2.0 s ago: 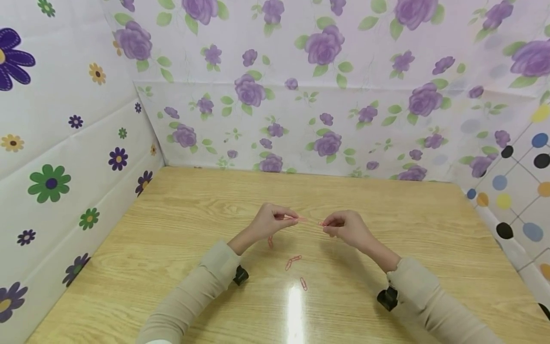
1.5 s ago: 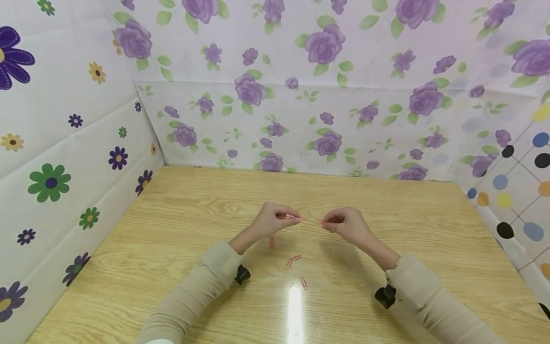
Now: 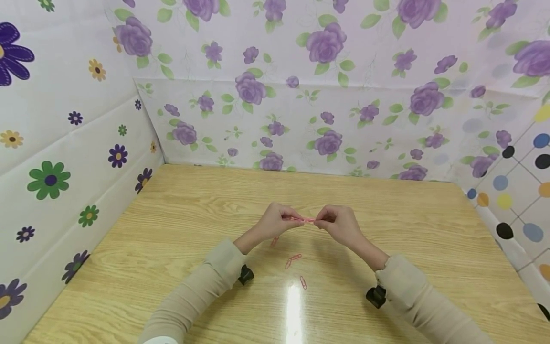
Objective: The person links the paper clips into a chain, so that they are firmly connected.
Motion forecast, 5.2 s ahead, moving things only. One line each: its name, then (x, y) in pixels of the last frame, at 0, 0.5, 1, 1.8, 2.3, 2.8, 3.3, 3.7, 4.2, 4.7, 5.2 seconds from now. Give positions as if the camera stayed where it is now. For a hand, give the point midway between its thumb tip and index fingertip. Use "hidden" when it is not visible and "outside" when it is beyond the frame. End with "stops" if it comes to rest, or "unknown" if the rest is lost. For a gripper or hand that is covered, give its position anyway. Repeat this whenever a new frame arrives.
pink paper clip: (311, 221) (314, 221) (311, 219) (306, 218) (304, 216) stops
pink paper clip: (296, 257) (296, 257) (296, 257) (296, 257) (296, 257) (296, 257) (297, 258) (305, 252) (314, 236) (316, 229) (318, 220)
right hand: (311, 221) (314, 220) (310, 217) (307, 218) (306, 235) (294, 255) (295, 257) (302, 244) (309, 233) (313, 229) (315, 223)

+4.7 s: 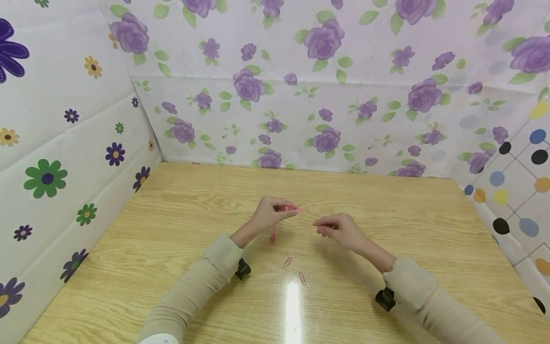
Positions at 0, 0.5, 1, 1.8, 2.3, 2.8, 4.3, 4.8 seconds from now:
pink paper clip: (315, 226) (317, 217) (314, 217) (311, 217) (312, 216) (308, 216) stops
right hand: (312, 226) (314, 220) (313, 219) (310, 218) (312, 216) (309, 214) (301, 262) (296, 270)

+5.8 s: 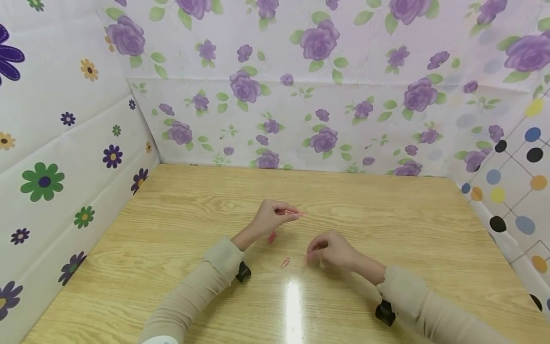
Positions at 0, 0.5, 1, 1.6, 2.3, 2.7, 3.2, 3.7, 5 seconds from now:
pink paper clip chain: (281, 218) (281, 218) (282, 218) (282, 217) (282, 218) (281, 216) (282, 220) (282, 220) (265, 222)
pink paper clip: (306, 260) (315, 230) (313, 217) (308, 214) (308, 215) (308, 216) (307, 216) (304, 219) (286, 206)
left hand: (295, 213) (296, 213) (296, 213) (296, 213) (297, 212) (293, 210) (296, 216) (296, 217) (279, 205)
right hand: (303, 254) (313, 227) (313, 216) (305, 215) (306, 215) (308, 216) (308, 215) (305, 217) (283, 261)

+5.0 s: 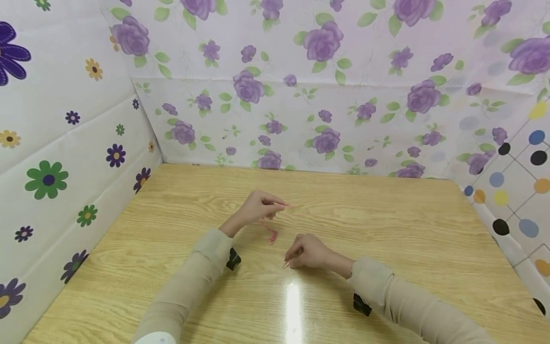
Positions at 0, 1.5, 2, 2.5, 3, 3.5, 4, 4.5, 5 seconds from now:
pink paper clip chain: (267, 223) (265, 224) (266, 224) (266, 224) (268, 225) (269, 224) (271, 223) (290, 223) (294, 222)
pink paper clip: (287, 263) (299, 210) (304, 209) (304, 210) (293, 207) (289, 207) (293, 210) (303, 210) (307, 212)
left hand: (281, 205) (276, 204) (278, 205) (277, 206) (281, 207) (282, 206) (279, 201) (271, 229) (272, 240)
right hand: (285, 261) (297, 209) (300, 206) (299, 209) (293, 206) (289, 208) (296, 207) (303, 207) (304, 210)

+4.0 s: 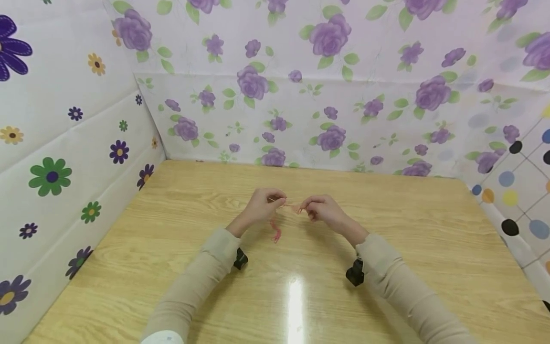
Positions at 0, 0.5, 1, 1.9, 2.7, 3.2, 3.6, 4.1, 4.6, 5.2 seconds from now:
pink paper clip chain: (275, 222) (295, 221) (298, 221) (301, 221) (307, 231) (307, 234) (308, 237) (314, 243) stops
pink paper clip: (297, 208) (308, 209) (312, 211) (318, 211) hidden hidden hidden hidden hidden hidden
left hand: (283, 200) (275, 228) (276, 238) (281, 228) (289, 218) (289, 212) (291, 216) (293, 211) (293, 209) (297, 211)
right hand: (301, 206) (308, 206) (308, 208) (315, 210) (322, 209) (321, 211) (322, 212) (322, 210) (323, 215) (321, 216)

